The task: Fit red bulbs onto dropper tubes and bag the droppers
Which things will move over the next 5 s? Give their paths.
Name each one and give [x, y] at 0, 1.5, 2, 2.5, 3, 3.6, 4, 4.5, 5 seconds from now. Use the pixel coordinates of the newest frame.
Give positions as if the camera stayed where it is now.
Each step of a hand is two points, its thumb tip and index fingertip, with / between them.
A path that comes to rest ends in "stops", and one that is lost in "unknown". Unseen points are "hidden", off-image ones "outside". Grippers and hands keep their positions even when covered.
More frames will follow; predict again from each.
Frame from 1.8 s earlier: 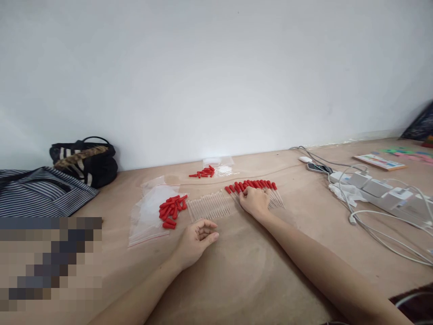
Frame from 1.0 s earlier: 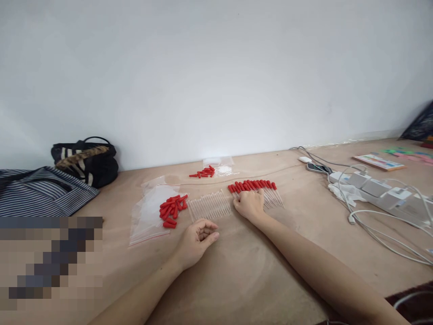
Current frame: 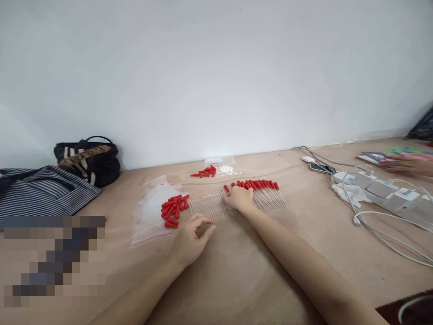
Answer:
red rubber bulb: hidden [217, 219] [217, 222] [215, 225] [217, 231] [216, 230] [216, 233] [271, 183] [269, 183]
clear dropper tube: hidden [242, 203] [234, 220] [231, 226] [233, 232] [232, 228] [233, 229] [277, 192] [275, 194]
left hand: [212, 225]/[212, 223] [218, 224]/[219, 219] [220, 227]/[221, 224] [221, 227]/[222, 223] [223, 235]/[224, 229] [223, 233]/[224, 228] [224, 234]/[227, 233] [221, 231]/[218, 220] [218, 229]/[219, 225]
right hand: [225, 194]/[230, 197] [248, 204]/[246, 207] [239, 223]/[230, 222] [235, 229]/[231, 231] [238, 232]/[230, 234] [234, 231]/[229, 230] [235, 233]/[234, 234] [273, 188]/[272, 195] [270, 190]/[270, 192]

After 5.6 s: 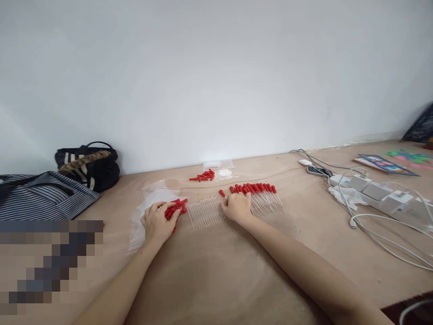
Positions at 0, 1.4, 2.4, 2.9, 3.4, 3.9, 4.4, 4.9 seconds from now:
red rubber bulb: [170, 211] [220, 237] [215, 229] [215, 237] [216, 240] [214, 238] [213, 235] [261, 187]
clear dropper tube: hidden [248, 213] [231, 232] [231, 237] [231, 238] [230, 236] [229, 233] [266, 194]
left hand: [177, 209]/[174, 205] [216, 240]/[219, 239] [221, 231]/[218, 230] [224, 240]/[221, 236] [226, 243]/[224, 238] [225, 241]/[225, 237] [224, 236]/[222, 230] [226, 239]/[219, 224]
right hand: [222, 203]/[228, 206] [253, 214]/[250, 215] [236, 236]/[229, 238] [241, 238]/[225, 236] [239, 238]/[225, 239] [234, 237]/[228, 240] [231, 236]/[225, 240] [261, 191]/[261, 195]

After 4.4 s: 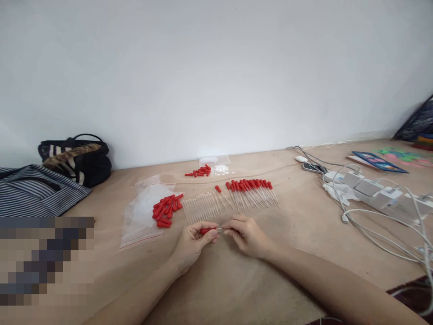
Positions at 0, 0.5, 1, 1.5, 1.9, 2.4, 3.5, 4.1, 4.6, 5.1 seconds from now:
red rubber bulb: [208, 231] [257, 183] [256, 183] hidden hidden hidden hidden hidden hidden hidden
clear dropper tube: [224, 229] [262, 191] hidden hidden hidden hidden hidden hidden hidden hidden
red rubber bulb: hidden hidden hidden [179, 197] [178, 195] [183, 189] [209, 227] [210, 233] [208, 232] [209, 229]
clear dropper tube: hidden hidden hidden hidden hidden [239, 193] [225, 228] [226, 232] [225, 230] [225, 228]
left hand: [219, 232]/[217, 227] [221, 236]/[215, 220] [207, 225]/[207, 219] [173, 208]/[171, 204] [179, 196]/[176, 195] [185, 192]/[185, 192] [216, 228]/[216, 226] [219, 236]/[219, 232] [218, 235]/[217, 223] [218, 233]/[216, 230]
right hand: [226, 233]/[220, 236] [257, 187]/[257, 192] [253, 189]/[255, 191] [222, 198]/[225, 199] [226, 199]/[227, 200] [244, 196]/[241, 200] [232, 230]/[226, 234] [234, 232]/[225, 234] [229, 231]/[223, 232] [228, 230]/[223, 232]

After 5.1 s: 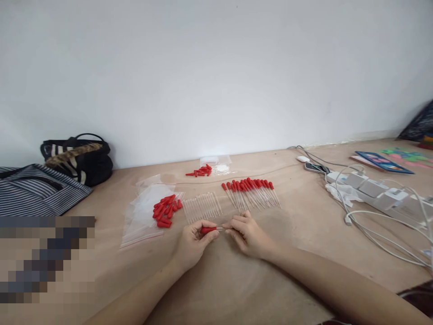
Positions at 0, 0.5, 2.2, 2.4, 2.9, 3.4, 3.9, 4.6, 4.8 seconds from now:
red rubber bulb: [209, 229] [253, 179] hidden hidden hidden hidden hidden hidden hidden
clear dropper tube: [225, 228] [262, 187] hidden hidden hidden hidden hidden hidden hidden
red rubber bulb: hidden hidden [159, 206] [158, 206] [160, 205] [211, 224] [211, 227] [209, 231] [210, 231]
clear dropper tube: hidden hidden hidden hidden [241, 199] [232, 219] [228, 226] [225, 231] [225, 231]
red rubber bulb: hidden hidden hidden hidden hidden [162, 230] [175, 243] [167, 235] [167, 235]
left hand: [218, 233]/[216, 230] [215, 231]/[209, 214] [164, 206]/[163, 203] [163, 206]/[163, 204] [167, 200]/[164, 199] [214, 230]/[217, 225] [215, 229]/[219, 228] [215, 234]/[216, 228] [216, 235]/[218, 229]
right hand: [229, 230]/[223, 233] [262, 189]/[258, 191] [219, 202]/[219, 199] unknown

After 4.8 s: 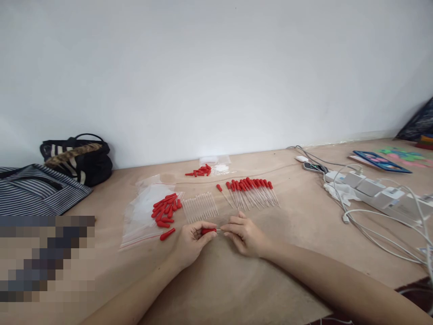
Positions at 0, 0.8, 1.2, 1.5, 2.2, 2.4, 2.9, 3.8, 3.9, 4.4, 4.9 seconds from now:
red rubber bulb: [209, 230] [207, 227] [207, 231] [206, 226] [259, 183] [257, 182] hidden hidden hidden hidden hidden
clear dropper tube: [225, 230] [223, 226] [223, 228] [222, 225] [264, 191] hidden hidden hidden hidden hidden hidden
red rubber bulb: [167, 234] [167, 234] [167, 234] [167, 234] [167, 226] [174, 224] [194, 220] [212, 227] [211, 227] [209, 226] [208, 230]
clear dropper tube: hidden hidden hidden hidden hidden hidden hidden [233, 214] [229, 220] [226, 225] [225, 229]
left hand: [215, 234]/[217, 229] [216, 230]/[215, 228] [217, 233]/[217, 230] [214, 230]/[213, 219] [173, 227]/[170, 225] [175, 229]/[170, 232] [196, 221]/[197, 222] [216, 232]/[215, 228] stops
right hand: [227, 233]/[218, 234] [223, 228]/[223, 230] [223, 229]/[223, 234] [227, 226]/[222, 228] [261, 188]/[259, 189] [259, 187]/[259, 187] [213, 200]/[217, 202] [237, 218]/[232, 219] [234, 224]/[228, 223] [230, 228]/[226, 229] [230, 233]/[224, 234]

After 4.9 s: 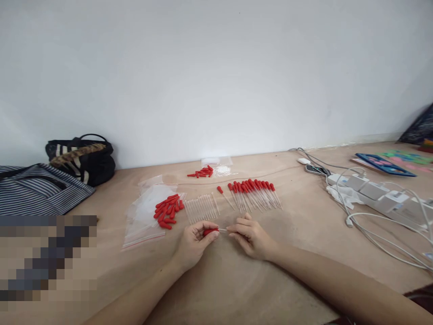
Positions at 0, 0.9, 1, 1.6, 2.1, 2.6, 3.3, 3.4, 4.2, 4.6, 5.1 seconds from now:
red rubber bulb: [210, 231] [213, 236] [212, 235] [209, 233] [211, 232] [215, 218] [253, 185] [253, 185] hidden hidden hidden
clear dropper tube: [227, 230] [228, 234] [228, 234] [226, 232] [226, 231] [231, 220] [256, 195] [256, 195] hidden hidden hidden
clear dropper tube: hidden hidden hidden hidden hidden hidden hidden hidden [213, 205] [214, 203] [236, 209]
left hand: [219, 233]/[217, 230] [220, 239]/[222, 235] [220, 239]/[222, 235] [221, 237]/[221, 230] [220, 234]/[219, 233] [214, 230]/[210, 214] [203, 224]/[203, 222] [201, 223]/[202, 221] [177, 209]/[172, 209] [175, 210]/[168, 214] [171, 207]/[165, 213]
right hand: [232, 234]/[226, 236] [235, 236]/[227, 237] [236, 235]/[226, 237] [229, 233]/[222, 237] [228, 234]/[223, 236] [234, 223]/[227, 224] [255, 192]/[252, 194] [254, 192]/[253, 195] [217, 205]/[219, 199] [218, 203]/[217, 199] [242, 215]/[240, 219]

